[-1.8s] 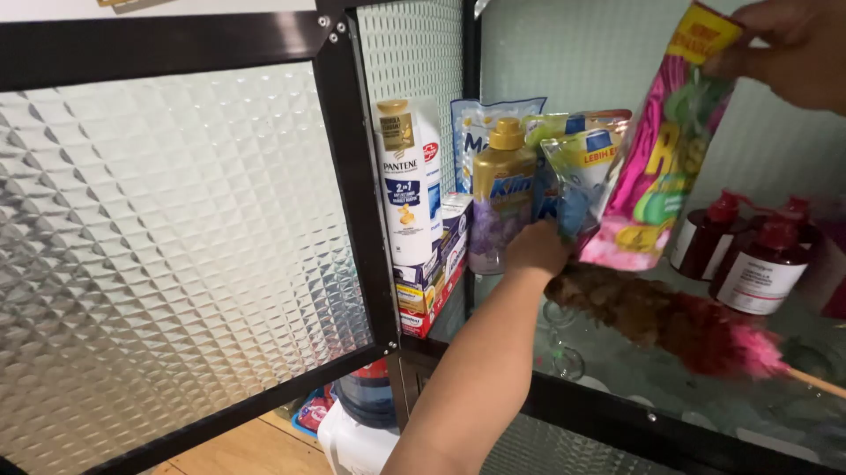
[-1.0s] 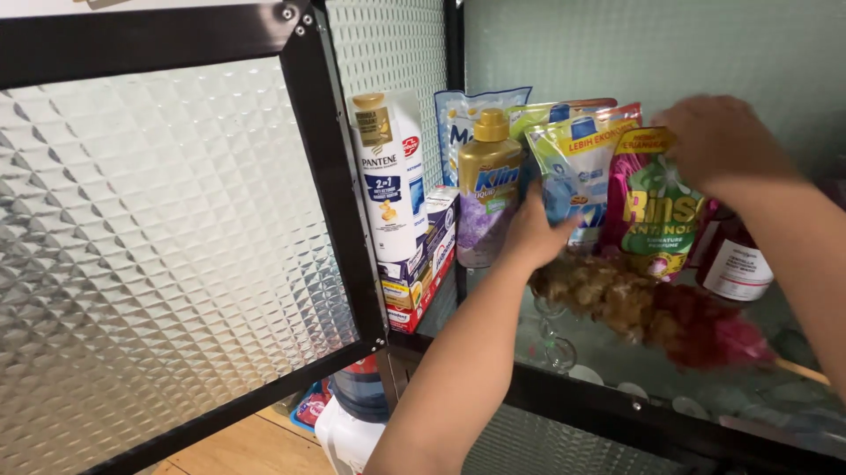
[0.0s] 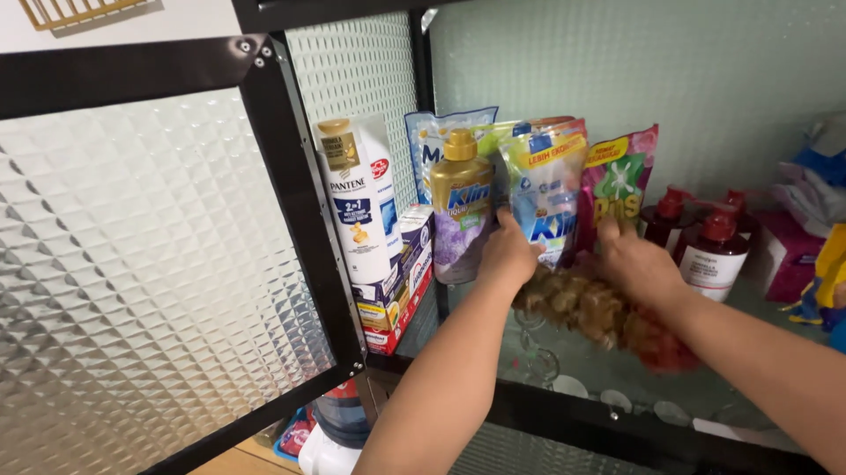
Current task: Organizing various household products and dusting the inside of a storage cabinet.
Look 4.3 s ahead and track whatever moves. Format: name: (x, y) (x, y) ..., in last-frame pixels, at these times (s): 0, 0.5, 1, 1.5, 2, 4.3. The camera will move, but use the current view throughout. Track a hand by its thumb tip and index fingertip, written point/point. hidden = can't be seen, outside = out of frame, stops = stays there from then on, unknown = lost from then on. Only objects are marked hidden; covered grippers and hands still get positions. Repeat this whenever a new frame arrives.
pink and green Rinso detergent pouch: (616, 195) (626, 204) (641, 233) (641, 233) (641, 233) hidden
blue and yellow So Klin refill pouch: (546, 195) (551, 194) (560, 228) (560, 228) (560, 228) hidden
brown and pink feather duster: (611, 317) (611, 317) (647, 440) outside outside hidden
left hand: (542, 249)/(502, 217) (544, 248)/(504, 228) (509, 268)/(474, 245) (480, 308)/(468, 286) (547, 396)/(528, 373) outside
right hand: (604, 255)/(610, 230) (617, 278)/(642, 259) (743, 412)/(740, 385) (692, 404)/(682, 381) outside unknown

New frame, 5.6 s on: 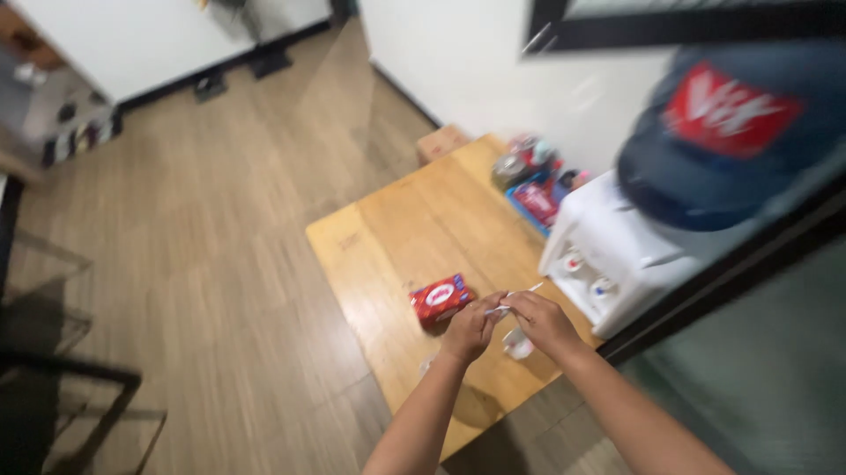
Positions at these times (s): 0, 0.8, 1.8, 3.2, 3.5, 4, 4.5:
brown and pink feather duster: hidden hidden (360, 267) outside hidden hidden hidden
white Biore refill pouch: (500, 311) (701, 304) (148, 371) hidden hidden outside outside
left hand: (502, 313)/(504, 295) (607, 213)/(638, 222) (55, 302)/(122, 310) outside unknown

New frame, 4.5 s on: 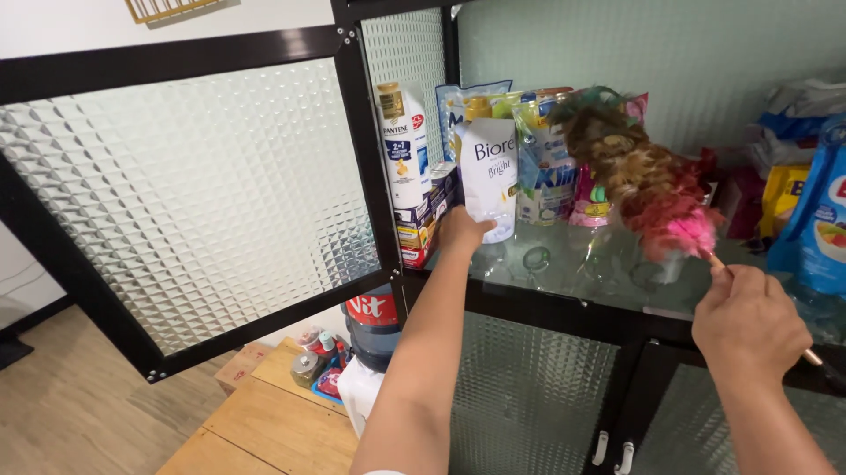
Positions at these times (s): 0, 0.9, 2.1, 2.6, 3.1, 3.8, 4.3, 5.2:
brown and pink feather duster: (638, 175) (643, 170) (597, 279) (542, 294) (428, 399) outside outside outside
white Biore refill pouch: (490, 179) (476, 173) (484, 200) (484, 200) (484, 200) hidden hidden hidden
left hand: (495, 225)/(470, 219) (495, 221)/(499, 188) (495, 254)/(473, 231) (429, 365)/(421, 317) (256, 459)/(262, 433) outside outside outside
right hand: (725, 277)/(735, 293) (739, 292)/(744, 297) (741, 322)/(747, 316) (683, 320)/(686, 311) unknown

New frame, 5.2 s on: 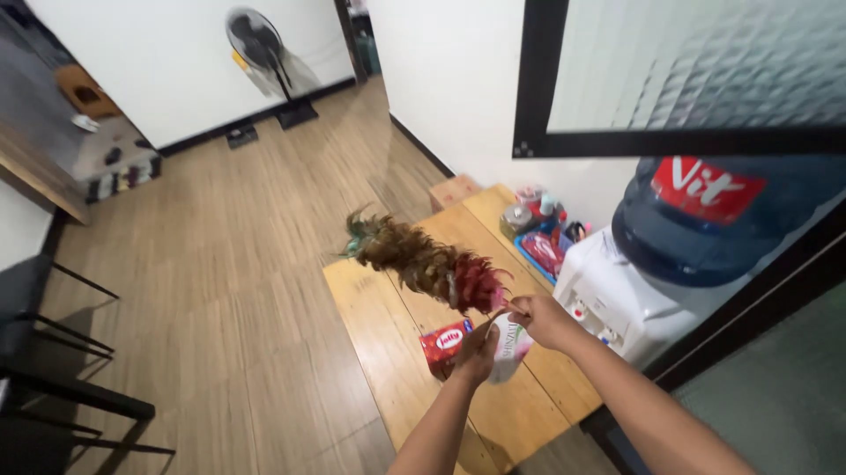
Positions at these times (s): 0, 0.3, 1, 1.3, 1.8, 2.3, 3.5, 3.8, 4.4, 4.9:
brown and pink feather duster: (430, 264) (464, 230) (384, 307) (420, 258) (343, 303) (397, 275) (370, 294) (352, 339) (364, 326) (262, 304)
white Shinzui pouch with pink flowers: (508, 347) (464, 324) (323, 278) (355, 289) (284, 281) (317, 318) (209, 325) (194, 322) (197, 323) (185, 365)
left hand: (494, 327)/(496, 315) (425, 304)/(453, 303) (310, 293)/(347, 274) (287, 294)/(326, 268) (257, 289)/(283, 262) (218, 301)/(234, 253) (84, 332)/(69, 285) (127, 300)/(111, 283) (128, 300)/(118, 275) (26, 357)/(67, 260)
right hand: (508, 318)/(516, 314) (509, 337)/(508, 328) (438, 377)/(441, 375) (446, 349)/(445, 357) (413, 386)/(412, 387) (451, 360)/(444, 381) (435, 388)/(427, 393) (435, 403)/(430, 391) (443, 397)/(438, 389) (385, 417)/(381, 410)

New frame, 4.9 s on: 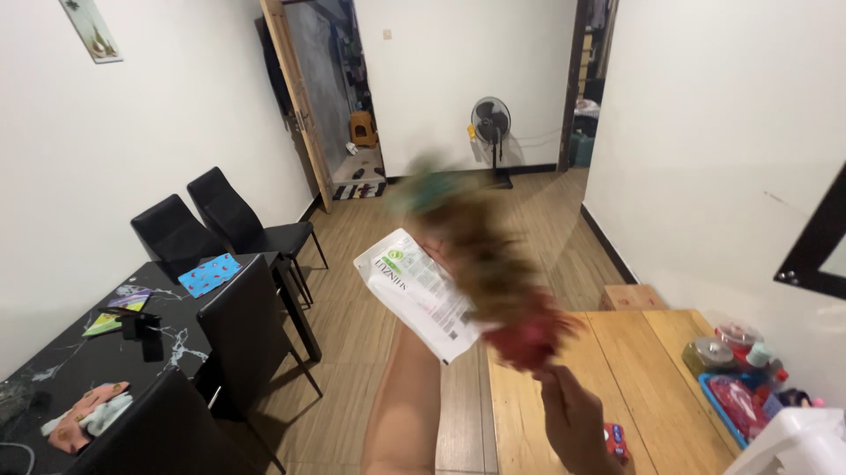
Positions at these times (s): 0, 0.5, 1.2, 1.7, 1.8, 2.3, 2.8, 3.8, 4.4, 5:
brown and pink feather duster: (484, 270) (467, 270) (558, 226) (512, 272) (473, 266) (517, 318) (582, 321) (665, 338) hidden hidden
white Shinzui pouch with pink flowers: (416, 293) (426, 301) (470, 289) (463, 264) (436, 240) (472, 250) (512, 265) (631, 297) outside outside
left hand: (398, 240)/(421, 203) (400, 244)/(436, 206) (441, 232)/(463, 237) (436, 241)/(463, 239) (434, 240)/(459, 237) (437, 233)/(461, 223) (471, 225)/(499, 217) (609, 235)/(626, 219) outside outside
right hand: (541, 380)/(536, 376) (541, 360)/(539, 363) (581, 349)/(572, 352) (518, 377)/(509, 391) (508, 369)/(500, 384) (538, 403)/(529, 402) (597, 413)/(593, 417) (740, 434)/(725, 440) unknown

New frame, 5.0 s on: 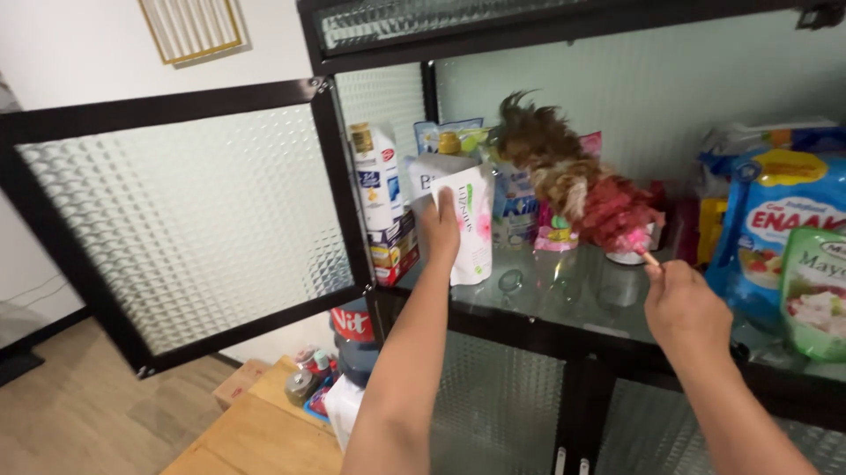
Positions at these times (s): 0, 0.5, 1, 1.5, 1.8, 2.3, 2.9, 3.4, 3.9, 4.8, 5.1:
brown and pink feather duster: (576, 181) (577, 187) (584, 190) (582, 190) (579, 193) (589, 179) (595, 176) (584, 181) (620, 150) (486, 304) (501, 310)
white Biore refill pouch: (430, 178) (430, 178) (420, 193) (437, 174) (455, 165) (456, 184) stops
white Shinzui pouch with pink flowers: (467, 227) (463, 225) (484, 226) (484, 226) (484, 226) (484, 226) (509, 206) (507, 214) (507, 205) (498, 222) (498, 222)
left hand: (450, 192)/(455, 206) (429, 223)/(417, 216) (451, 247)/(428, 238) (451, 249)/(441, 241) (458, 248)/(450, 235) (456, 233)/(447, 231) (514, 247)/(481, 228) (513, 256)/(484, 233) (519, 257)/(487, 208) (403, 306)/(394, 297) (389, 308)/(383, 295)
right hand: (655, 269)/(670, 278) (655, 272)/(672, 285) (658, 271)/(677, 292) (655, 270)/(672, 287) (655, 271)/(671, 285) (664, 274)/(679, 291) (671, 273)/(684, 290) (664, 274)/(676, 289) (682, 276)/(693, 292) (613, 314)/(603, 305) (626, 328)/(620, 317)

